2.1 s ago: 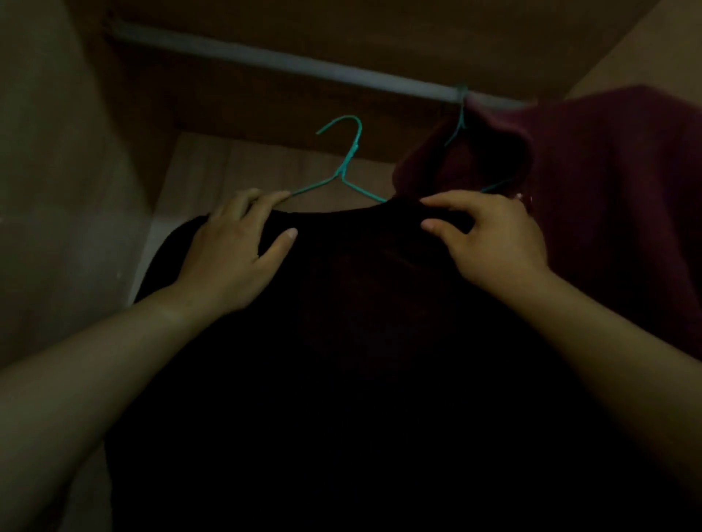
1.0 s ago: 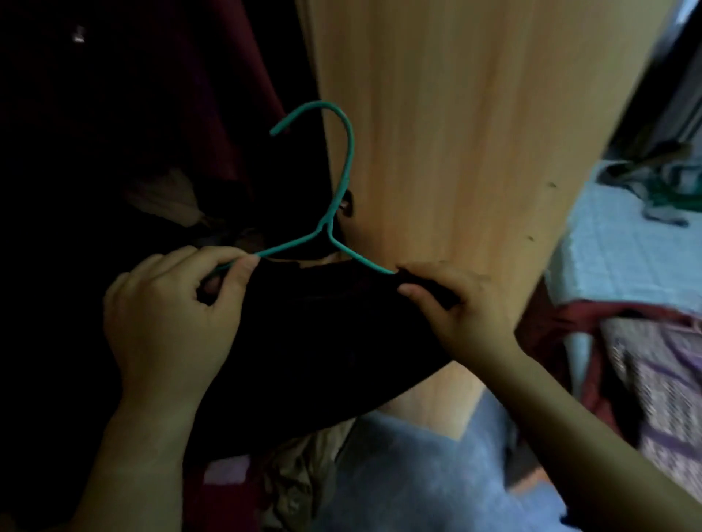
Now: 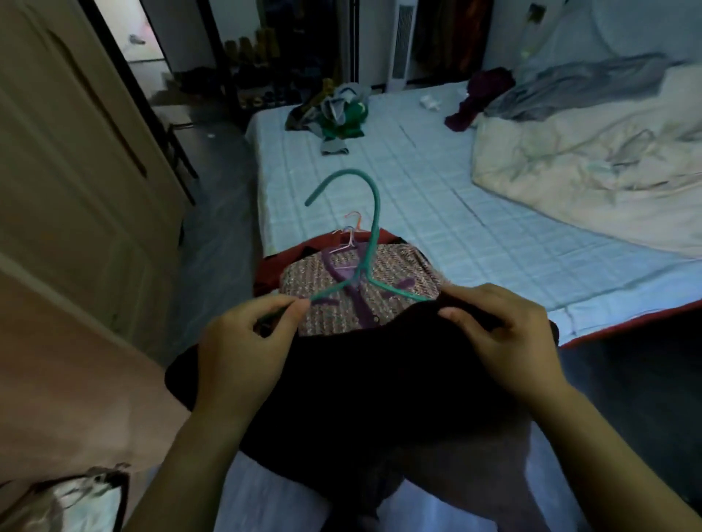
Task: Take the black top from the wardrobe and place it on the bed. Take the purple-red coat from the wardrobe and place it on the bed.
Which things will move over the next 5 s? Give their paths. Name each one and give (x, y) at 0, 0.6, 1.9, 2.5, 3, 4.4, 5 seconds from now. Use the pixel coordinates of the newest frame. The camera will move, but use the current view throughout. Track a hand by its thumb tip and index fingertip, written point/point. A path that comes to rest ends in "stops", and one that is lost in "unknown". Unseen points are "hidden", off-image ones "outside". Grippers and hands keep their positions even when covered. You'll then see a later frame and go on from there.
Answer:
black-brown garment on teal hanger: (373, 406) (358, 206) (241, 306) hidden hidden hidden hidden
left hand: (311, 297)/(307, 301) (326, 148)/(325, 155) outside unknown
right hand: (445, 310)/(441, 290) (406, 157)/(404, 147) (56, 449)/(69, 433) unknown

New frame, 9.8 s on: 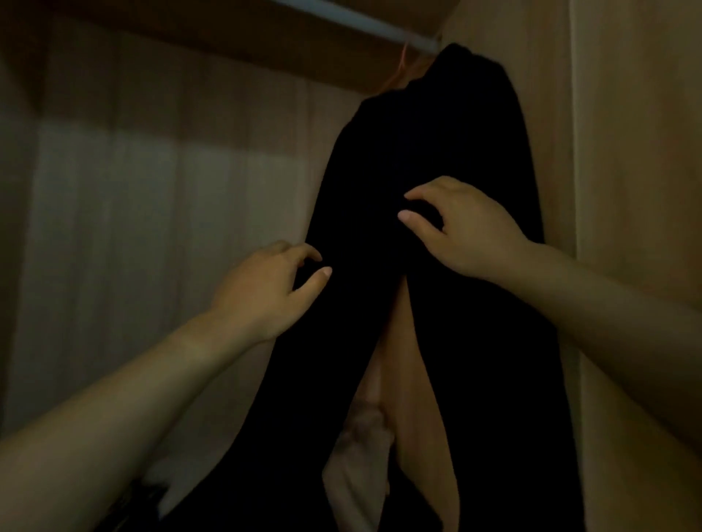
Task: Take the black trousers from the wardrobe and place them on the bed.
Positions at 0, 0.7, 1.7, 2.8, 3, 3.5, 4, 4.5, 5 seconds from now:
black trousers on orange hanger: (406, 241) (414, 197) (357, 291) outside hidden hidden hidden hidden hidden
left hand: (331, 268)/(322, 259) (364, 160)/(365, 155) (305, 208)/(306, 193) outside unknown
right hand: (401, 210)/(405, 191) (431, 74)/(441, 48) (408, 190)/(400, 183) unknown

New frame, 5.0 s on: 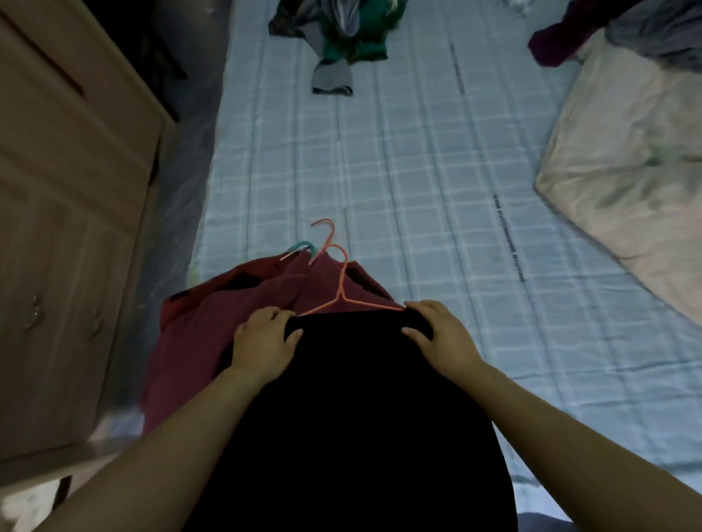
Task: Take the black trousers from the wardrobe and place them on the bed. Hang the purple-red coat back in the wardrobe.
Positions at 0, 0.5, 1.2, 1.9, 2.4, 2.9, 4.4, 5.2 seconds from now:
purple-red coat on teal hanger: (203, 346) (203, 346) (203, 346) (203, 346) (203, 346) (203, 346) (203, 346) (317, 456)
black trousers on orange hanger: (356, 428) (372, 428) (346, 515) outside outside outside (605, 352) (605, 352)
left hand: (298, 327)/(293, 315) (314, 330)/(306, 321) (328, 514)/(334, 492) outside unknown
right hand: (405, 327)/(404, 303) (408, 324)/(410, 305) outside unknown

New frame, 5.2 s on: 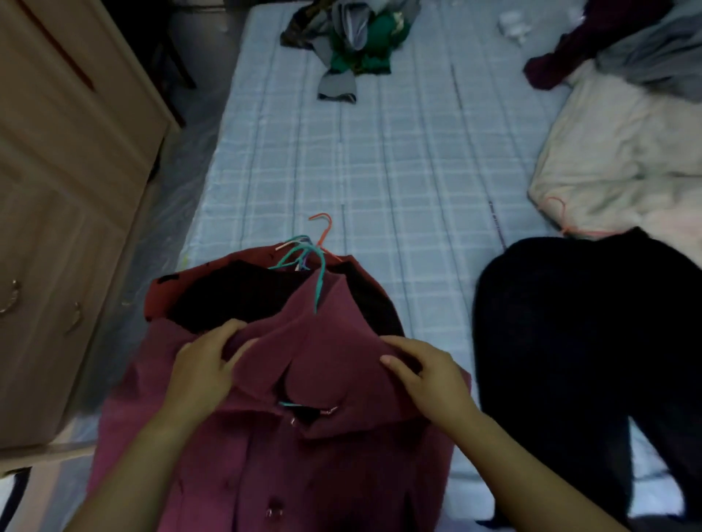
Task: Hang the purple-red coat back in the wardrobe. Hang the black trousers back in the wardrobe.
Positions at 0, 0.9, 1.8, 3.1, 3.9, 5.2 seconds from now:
purple-red coat on teal hanger: (302, 439) outside outside outside outside outside

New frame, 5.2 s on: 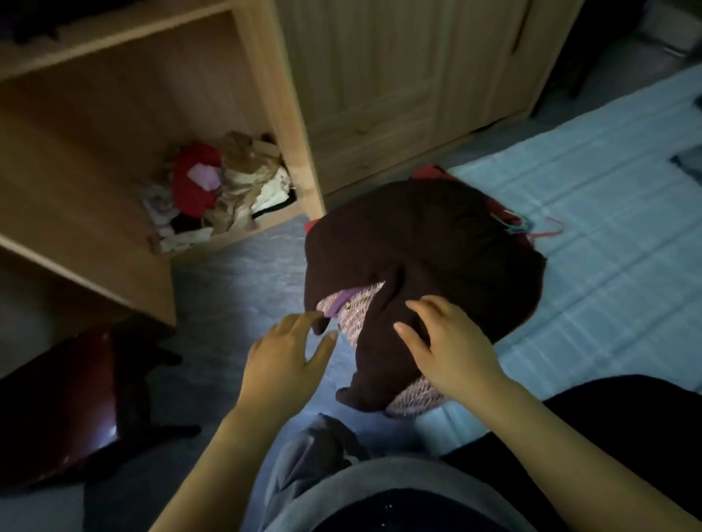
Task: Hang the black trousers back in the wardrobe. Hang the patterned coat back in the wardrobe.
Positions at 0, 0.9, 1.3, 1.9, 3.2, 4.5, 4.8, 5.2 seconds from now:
black-brown garment on teal hanger: (422, 269) (428, 287) (429, 281) (419, 294) outside (604, 446) stops
patterned tweed coat with purple trim: (353, 310) (353, 310) (353, 310) (353, 310) (353, 310) (353, 310) (396, 316) (387, 317)
left hand: (336, 334)/(323, 317) (495, 209)/(499, 208) (500, 201)/(495, 203) (492, 209)/(501, 212) outside (471, 218)/(466, 218) (465, 201)/(467, 204) (460, 219)/(457, 217)
right hand: (399, 325)/(412, 307) (506, 246)/(524, 251) (511, 252)/(534, 251) (546, 319)/(581, 305) outside (513, 261)/(517, 266) (499, 254)/(513, 259) (490, 254)/(497, 257)

